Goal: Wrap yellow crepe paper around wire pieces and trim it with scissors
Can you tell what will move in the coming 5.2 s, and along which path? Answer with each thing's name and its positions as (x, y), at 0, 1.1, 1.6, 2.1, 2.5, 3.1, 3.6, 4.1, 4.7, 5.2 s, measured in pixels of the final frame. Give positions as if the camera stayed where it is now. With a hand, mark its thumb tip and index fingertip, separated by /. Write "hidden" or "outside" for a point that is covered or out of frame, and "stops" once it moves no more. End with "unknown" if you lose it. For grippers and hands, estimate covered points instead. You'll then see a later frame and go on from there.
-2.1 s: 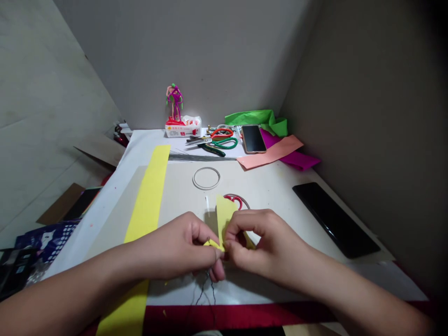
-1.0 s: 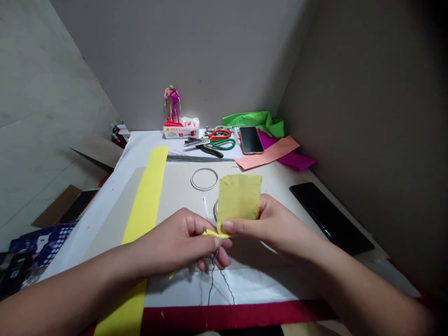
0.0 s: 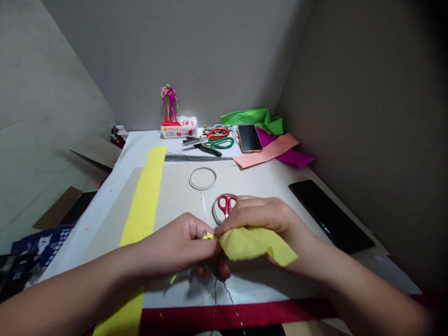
twisted wire figure with yellow wrapping: (216, 254) (188, 252) (180, 258) (194, 243) (194, 250) (204, 236) (206, 236) (212, 244) (202, 199) (200, 199)
small yellow crepe paper piece: (253, 245) (211, 297) (205, 286) (218, 293) (218, 287) (218, 264) (222, 241) (234, 286) (231, 214) (220, 219)
left hand: (223, 254)/(230, 275) (196, 246)/(211, 247) (213, 240)/(202, 262) (216, 244)/(187, 266) (215, 243)/(205, 259) (214, 241)/(209, 255) (204, 205)/(214, 235) (214, 248)/(228, 234) (200, 213)/(204, 213) (201, 214)/(202, 211)
right hand: (229, 244)/(221, 240) (215, 287)/(201, 269) (219, 334)/(199, 310) (214, 237)/(217, 250) (226, 242)/(219, 248) (218, 234)/(217, 240) (226, 225)/(216, 226) (212, 255)/(211, 251) (228, 213)/(210, 214) (225, 217)/(212, 208)

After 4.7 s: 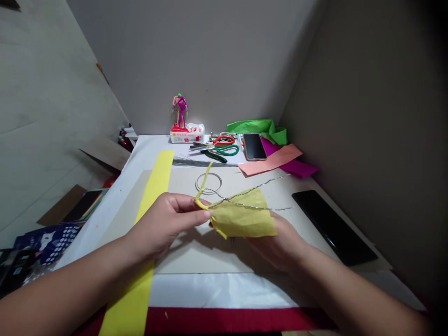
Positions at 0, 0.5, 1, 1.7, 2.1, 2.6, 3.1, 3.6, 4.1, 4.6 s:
twisted wire figure with yellow wrapping: (216, 202) (214, 201) (193, 182) (172, 168) (165, 165) (158, 157) (163, 164) (174, 174) (174, 177) (178, 177)
small yellow crepe paper piece: (242, 217) (233, 220) (219, 192) (204, 168) (199, 166) (187, 152) (200, 152) (209, 160) (205, 151) (210, 153)
small red-handled scissors: hidden hidden (233, 226) (249, 201) (263, 187) (237, 205) (200, 238) (200, 230) (204, 227) (211, 232)
silver wire coil: (237, 213) (237, 213) (237, 213) (248, 195) (237, 205) (169, 196) (159, 198) hidden hidden hidden
left hand: (215, 214)/(217, 215) (215, 215)/(216, 213) (193, 192)/(193, 193) (177, 178)/(174, 177) (173, 175)/(167, 178) (166, 168)/(160, 168) (174, 172)/(169, 175) (183, 181)/(176, 188) (185, 185)/(182, 187) (191, 189)/(185, 189)
right hand: (240, 215)/(224, 215) (237, 218)/(226, 210) (240, 210)/(234, 218) (259, 190)/(255, 192) (273, 191)/(275, 195) (242, 210)/(250, 219) (188, 265)/(198, 266) (183, 250)/(182, 261) (191, 242)/(203, 264) (196, 249)/(210, 267)

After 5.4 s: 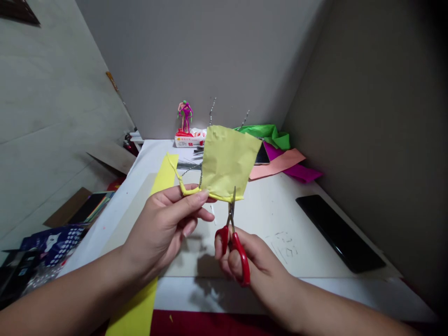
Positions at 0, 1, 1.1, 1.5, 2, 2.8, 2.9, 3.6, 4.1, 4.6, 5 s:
twisted wire figure with yellow wrapping: (200, 184) (198, 180) (196, 179) (197, 182) (197, 189) (197, 190) stops
small yellow crepe paper piece: (228, 162) (232, 166) (230, 166) (230, 181) (228, 194) (226, 192) (226, 192) (227, 193) stops
small red-handled scissors: (232, 235) (232, 244) (234, 243) (230, 242) (226, 244) stops
left hand: (212, 193)/(209, 196) (207, 191)/(207, 194) (203, 189)/(205, 192) (201, 191)/(199, 197) (199, 198)/(198, 203) (198, 200)/(194, 203) (198, 201)/(194, 203) (198, 201)/(192, 202) (195, 204)/(191, 201) stops
right hand: (220, 249)/(228, 266) (220, 265)/(240, 272) (222, 267)/(244, 272) (225, 266)/(244, 272) (221, 267)/(242, 272) (221, 267)/(244, 279) (220, 266)/(244, 279) (223, 270)/(241, 279) (222, 272)/(244, 276) (222, 267)/(239, 278) (225, 267)/(236, 281)

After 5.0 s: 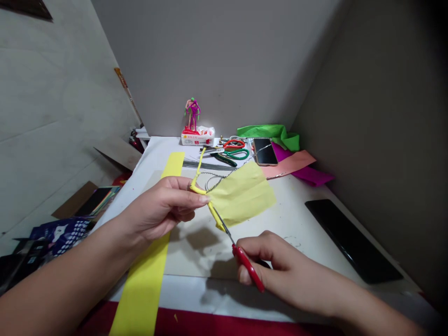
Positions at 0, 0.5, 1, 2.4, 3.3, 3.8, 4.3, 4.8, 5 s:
twisted wire figure with yellow wrapping: (209, 190) (210, 190) (212, 192) (204, 183) (226, 208) (225, 205) (222, 201) (223, 211) (224, 214)
small yellow crepe paper piece: (243, 194) (245, 195) (248, 195) (236, 179) (251, 202) (254, 207) (242, 202) (228, 235) (227, 234)
small red-handled scissors: (238, 251) (237, 249) (236, 248) (239, 242) (285, 195) (285, 194) (329, 203) (268, 269) (263, 275)
left hand: (209, 203)/(202, 201) (211, 202)/(205, 202) (213, 204)/(205, 203) (207, 193)/(194, 196) (228, 223)/(222, 233) (225, 210)/(212, 246) (218, 207)/(202, 243) (216, 221)/(212, 243) (218, 223)/(215, 244)
right hand: (238, 274)/(251, 291) (238, 272)/(250, 290) (231, 267)/(251, 285) (235, 260)/(236, 257) (254, 197)/(257, 190) (255, 198)/(272, 187) (288, 210)/(289, 206) (272, 313)/(300, 296) (273, 314)/(293, 298)

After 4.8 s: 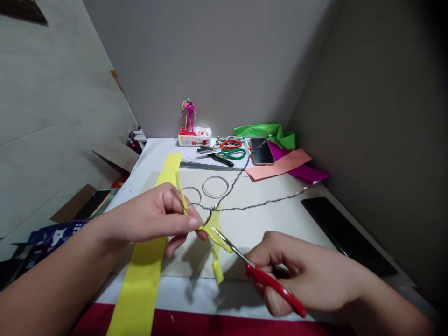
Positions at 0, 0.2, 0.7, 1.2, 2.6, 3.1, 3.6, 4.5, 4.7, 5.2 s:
small yellow crepe paper piece: (215, 238) (214, 237) (205, 219) (211, 237) (208, 229) (212, 217) (213, 214) (217, 207) (196, 242) (225, 218)
small red-handled scissors: (255, 271) (251, 277) (242, 274) (243, 272) (237, 273) (233, 267) (235, 268) (233, 261) (233, 265) (240, 269)
left hand: (203, 224)/(200, 246) (205, 227)/(202, 248) (206, 226)/(179, 256) (204, 227)/(200, 248) (201, 227)/(167, 245) (201, 222)/(174, 238) (203, 225)/(173, 237) (203, 219)/(185, 233) (202, 220)/(196, 231) (204, 214)/(180, 237)
right hand: (257, 316)/(285, 298) (260, 316)/(279, 299) (246, 314)/(266, 304) (244, 307)/(271, 302) (242, 308)/(260, 310) (223, 302)/(260, 295) (227, 313)/(261, 294) (222, 287)/(254, 287) (222, 295)/(256, 295) (234, 297)/(258, 311)

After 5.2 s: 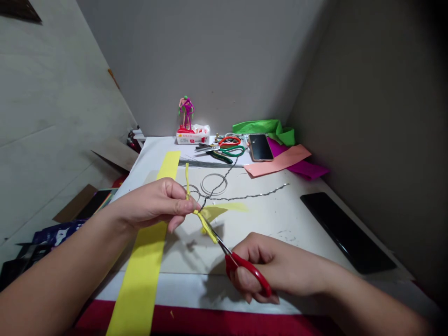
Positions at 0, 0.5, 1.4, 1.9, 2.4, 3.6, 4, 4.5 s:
twisted wire figure with yellow wrapping: (204, 202) (207, 202) (211, 200) (211, 199) (207, 195) (215, 229) (221, 240) (222, 239)
small yellow crepe paper piece: (218, 211) (222, 205) (223, 213) (225, 214) (211, 241) stops
small red-handled scissors: (234, 260) (228, 253) (224, 246) (222, 236) (227, 229) hidden (238, 213) hidden
left hand: (200, 208)/(176, 231) (203, 204)/(186, 227) (208, 199)/(192, 218) (209, 197)/(196, 210) (203, 194)/(201, 202) (222, 225)/(229, 211) (228, 230)/(231, 222) (230, 230)/(230, 228)
right hand: (228, 286)/(251, 300) (221, 282)/(248, 285) (213, 271)/(242, 278) (211, 244)/(231, 263) (214, 241)/(233, 252) (235, 223)/(223, 220) (237, 230)/(225, 228) (235, 221)/(233, 239)

